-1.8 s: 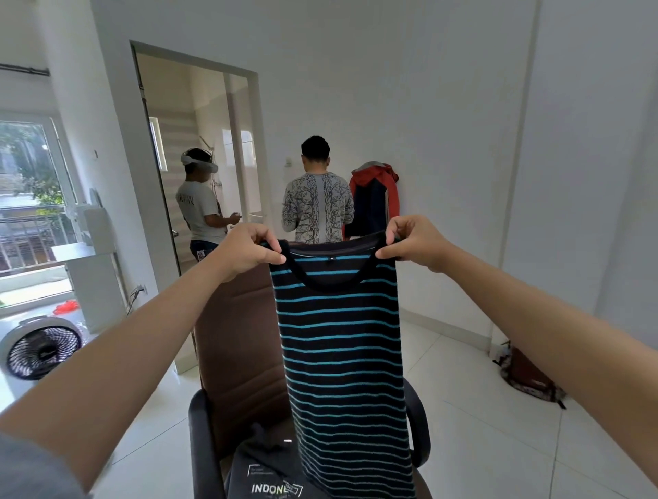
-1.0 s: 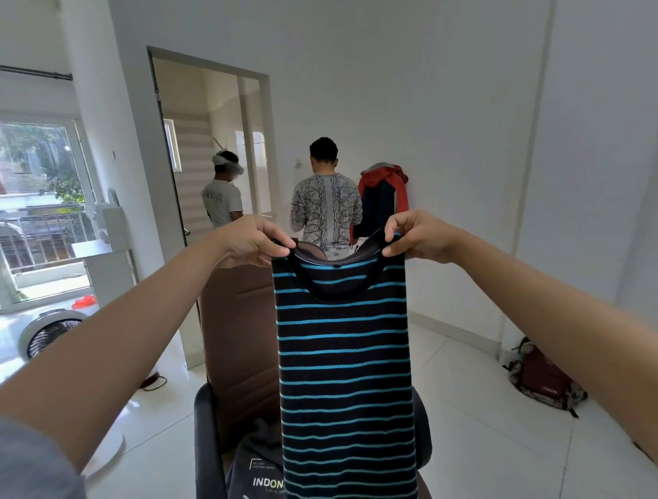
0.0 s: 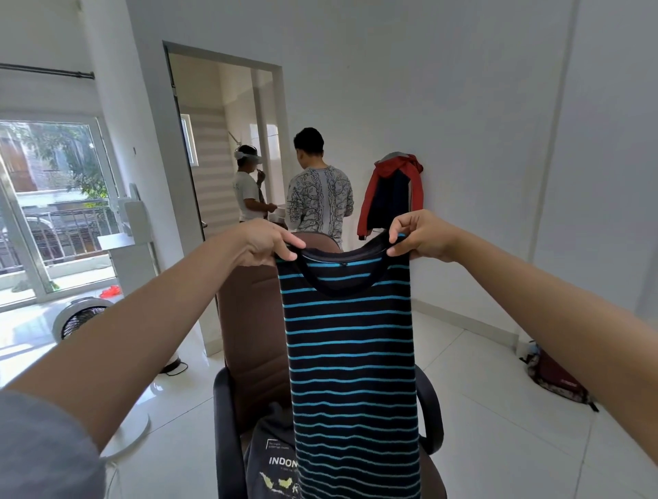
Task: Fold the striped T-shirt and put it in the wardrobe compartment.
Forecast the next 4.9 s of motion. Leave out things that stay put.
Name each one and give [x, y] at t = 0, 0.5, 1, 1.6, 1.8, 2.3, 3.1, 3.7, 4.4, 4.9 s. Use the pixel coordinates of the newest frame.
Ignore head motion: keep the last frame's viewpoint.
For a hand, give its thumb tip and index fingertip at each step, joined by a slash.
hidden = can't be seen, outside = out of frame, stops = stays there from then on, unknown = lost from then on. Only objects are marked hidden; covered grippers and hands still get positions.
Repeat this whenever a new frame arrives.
black T-shirt with blue stripes: [352, 376] [353, 384] [352, 377] [366, 361] [368, 353] [348, 331] [350, 337] [412, 477] outside outside
left hand: [290, 261]/[305, 250] [291, 268]/[305, 261] [306, 260]/[292, 244] [324, 254]/[302, 239] [324, 259]/[304, 245] [313, 252]/[314, 239] [325, 314]/[319, 301] outside outside [359, 481]/[356, 471]
right hand: [390, 256]/[392, 244] [390, 261]/[390, 251] [384, 248]/[385, 239] [389, 251]/[404, 237] [385, 251]/[401, 237] [361, 249]/[370, 237] [365, 305]/[372, 289] outside/[465, 482] outside [409, 462]/[409, 452]

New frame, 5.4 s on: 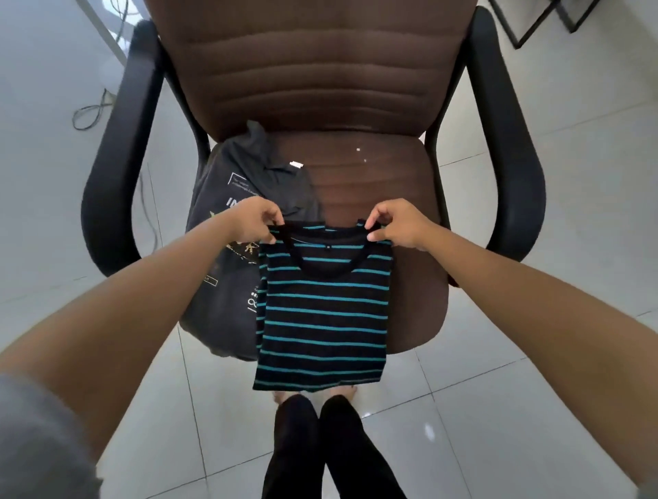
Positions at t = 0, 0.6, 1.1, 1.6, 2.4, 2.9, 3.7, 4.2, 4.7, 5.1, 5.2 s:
left hand: [273, 243]/[280, 231] [285, 234]/[278, 230] [349, 233]/[350, 224] [367, 234]/[366, 230] [358, 229]/[365, 225] [332, 226]/[340, 230] [331, 228]/[339, 230] [303, 228]/[299, 221] [286, 223]/[278, 223] [272, 248]/[277, 228] [273, 243]/[277, 226]
right hand: [369, 239]/[368, 230] [367, 230]/[372, 229] [369, 228]/[367, 224] [373, 224]/[370, 219] [372, 241]/[378, 234] [381, 240]/[378, 235] [371, 239]/[368, 235] [367, 247]/[365, 236] [368, 239]/[368, 230] stops

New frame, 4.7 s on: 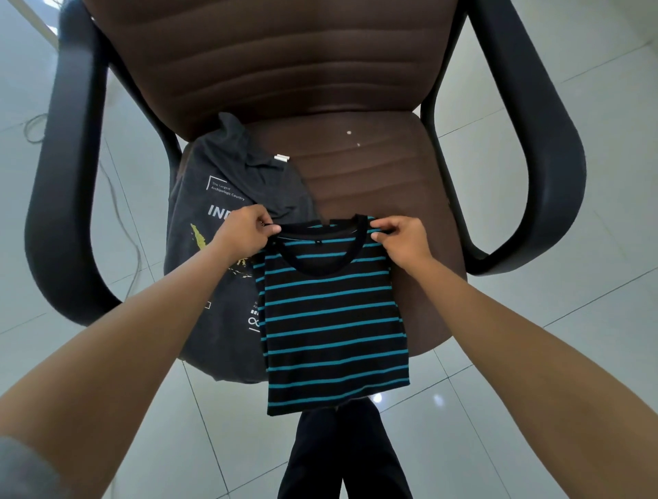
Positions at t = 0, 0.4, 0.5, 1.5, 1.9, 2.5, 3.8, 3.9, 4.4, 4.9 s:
black T-shirt with blue stripes: [331, 314] [331, 313] [332, 313] [332, 314] [332, 318] [346, 325] hidden hidden hidden hidden
left hand: [279, 227]/[269, 228] [267, 257]/[270, 234] [267, 252]/[268, 232] [289, 262]/[274, 272] [278, 265]/[263, 258] [282, 264]/[284, 249] unknown
right hand: [372, 233]/[372, 223] [369, 234]/[367, 223] [369, 235]/[367, 224] [359, 252]/[386, 246] [361, 264]/[363, 237] [394, 274]/[401, 241] unknown

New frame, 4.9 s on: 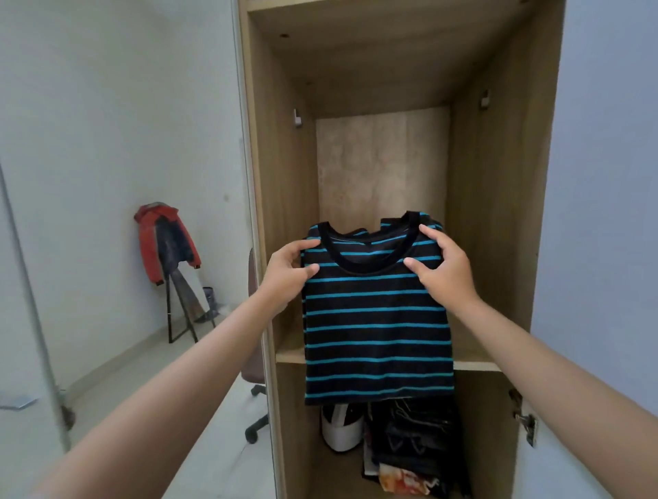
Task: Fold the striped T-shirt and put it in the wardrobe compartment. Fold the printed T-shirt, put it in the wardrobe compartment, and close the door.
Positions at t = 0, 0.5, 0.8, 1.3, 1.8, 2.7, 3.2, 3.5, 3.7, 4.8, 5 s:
black T-shirt with blue stripes: [375, 314] [385, 314] [383, 320] [375, 316] [374, 308] [392, 316] [392, 316] hidden hidden hidden hidden
left hand: [318, 262]/[318, 238] [337, 276]/[343, 254] [343, 293]/[345, 276] [366, 317]/[358, 307] [360, 323]/[356, 315] [342, 424]/[330, 395] outside unknown
right hand: [405, 259]/[418, 226] [405, 269]/[411, 249] [399, 289]/[411, 274] [385, 317]/[400, 306] [391, 313]/[403, 304] [356, 405]/[356, 371] outside unknown

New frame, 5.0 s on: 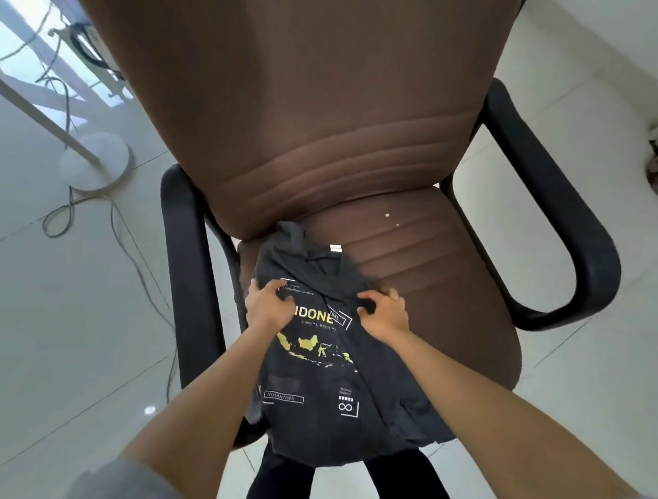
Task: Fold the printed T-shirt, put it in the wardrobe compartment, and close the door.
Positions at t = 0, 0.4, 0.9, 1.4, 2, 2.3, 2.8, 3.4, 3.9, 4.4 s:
dark grey Indonesia print T-shirt: [327, 355] [326, 357] [339, 363] [338, 365] [336, 365] [337, 365] [340, 370] [387, 467] outside outside
left hand: [289, 295]/[286, 282] [289, 297]/[287, 284] [314, 301]/[315, 296] [331, 280]/[330, 274] [347, 274]/[352, 270] [331, 271]/[346, 271] [317, 253]/[327, 246] [229, 284]/[305, 301] [246, 359]/[283, 352] unknown
right hand: [359, 308]/[358, 295] [360, 303]/[364, 296] [403, 312]/[419, 311] [387, 321]/[397, 322] [395, 340]/[412, 332] [400, 339]/[418, 333] [408, 316]/[436, 318] [490, 363]/[477, 337] [563, 334]/[564, 314] outside

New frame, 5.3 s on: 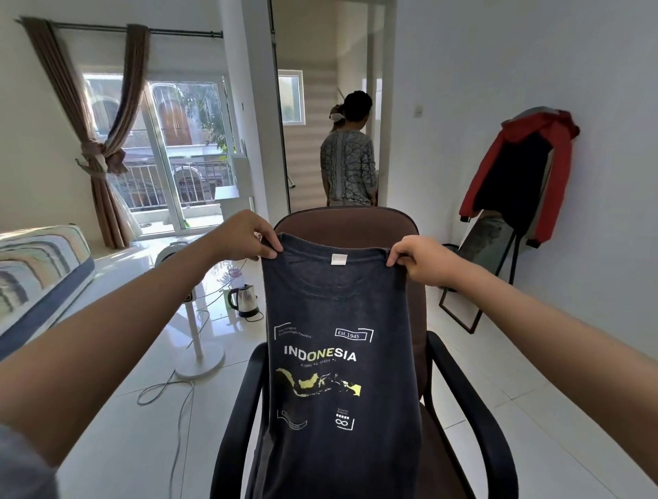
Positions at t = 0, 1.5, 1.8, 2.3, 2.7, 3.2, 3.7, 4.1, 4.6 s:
dark grey Indonesia print T-shirt: [339, 383] [357, 345] [367, 352] [353, 354] [353, 365] [354, 371] [352, 376] [352, 375] [354, 396]
left hand: [273, 256]/[281, 250] [294, 212]/[290, 197] [287, 222]/[296, 211] [275, 217]/[293, 202] [275, 219]/[284, 208] [278, 228]/[290, 219] [273, 244]/[286, 238] [280, 241]/[274, 229] [276, 251]/[290, 241]
right hand: [403, 260]/[388, 267] [415, 212]/[423, 195] [417, 209]/[422, 194] [418, 219]/[422, 200] [406, 211]/[415, 195] [409, 217]/[409, 206] [401, 228]/[401, 216] [399, 222]/[404, 212] [397, 232]/[412, 217]

